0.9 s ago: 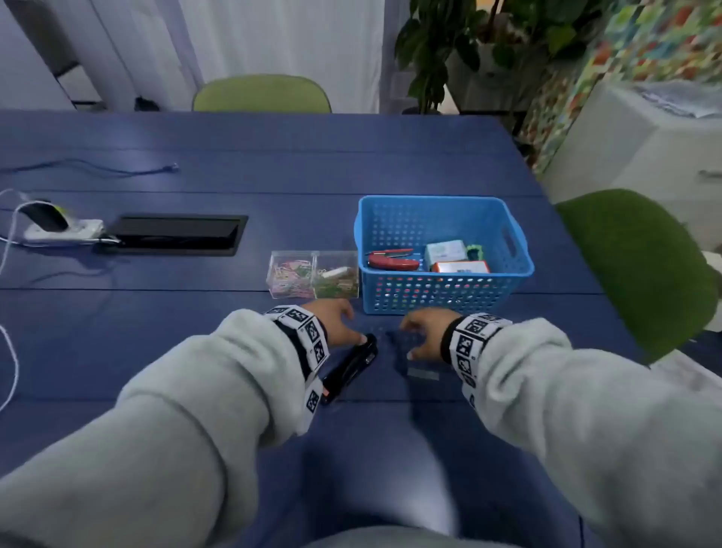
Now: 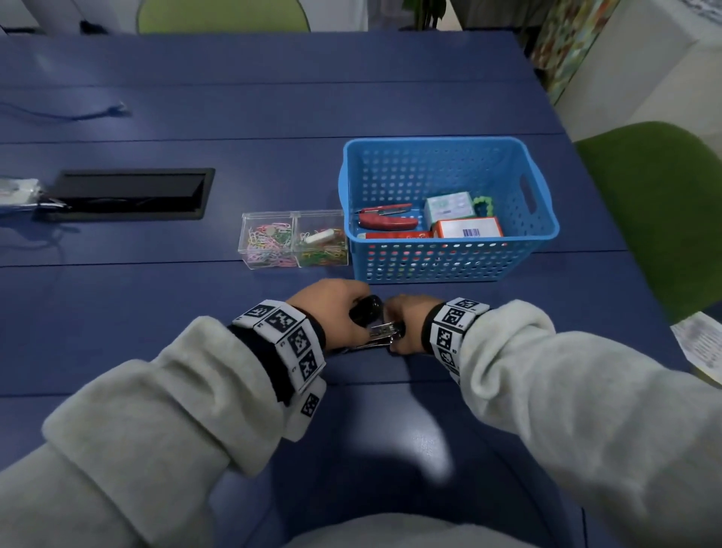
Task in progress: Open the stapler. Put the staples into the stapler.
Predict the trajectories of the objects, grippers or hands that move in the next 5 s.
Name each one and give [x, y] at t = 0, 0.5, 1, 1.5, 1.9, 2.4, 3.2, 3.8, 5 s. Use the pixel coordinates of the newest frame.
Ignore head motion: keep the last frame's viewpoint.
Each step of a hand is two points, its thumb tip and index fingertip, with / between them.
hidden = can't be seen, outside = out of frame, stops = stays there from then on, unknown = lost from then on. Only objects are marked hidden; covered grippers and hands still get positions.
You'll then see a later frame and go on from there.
black stapler: [370, 328] [361, 311] [354, 314] [356, 317] [366, 317] [367, 319] [359, 321] [354, 322] [352, 315]
silver strip of staples: [422, 351] [422, 351] [422, 351] [422, 351] [422, 351] [421, 351] [386, 311] stops
left hand: [368, 330]/[366, 313] [347, 317]/[354, 295] [305, 313]/[305, 298] [297, 329]/[303, 310] [334, 325]/[378, 297] [331, 324]/[371, 302] [325, 326]/[368, 307] [325, 325]/[368, 306] [308, 335]/[314, 309]
right hand: [390, 351]/[388, 328] [387, 323]/[376, 302] [403, 320]/[394, 303] [404, 330]/[396, 307] [405, 329]/[390, 305] [430, 364]/[427, 338] [398, 314]/[397, 314] [391, 318]/[390, 314] [393, 314]/[396, 306]

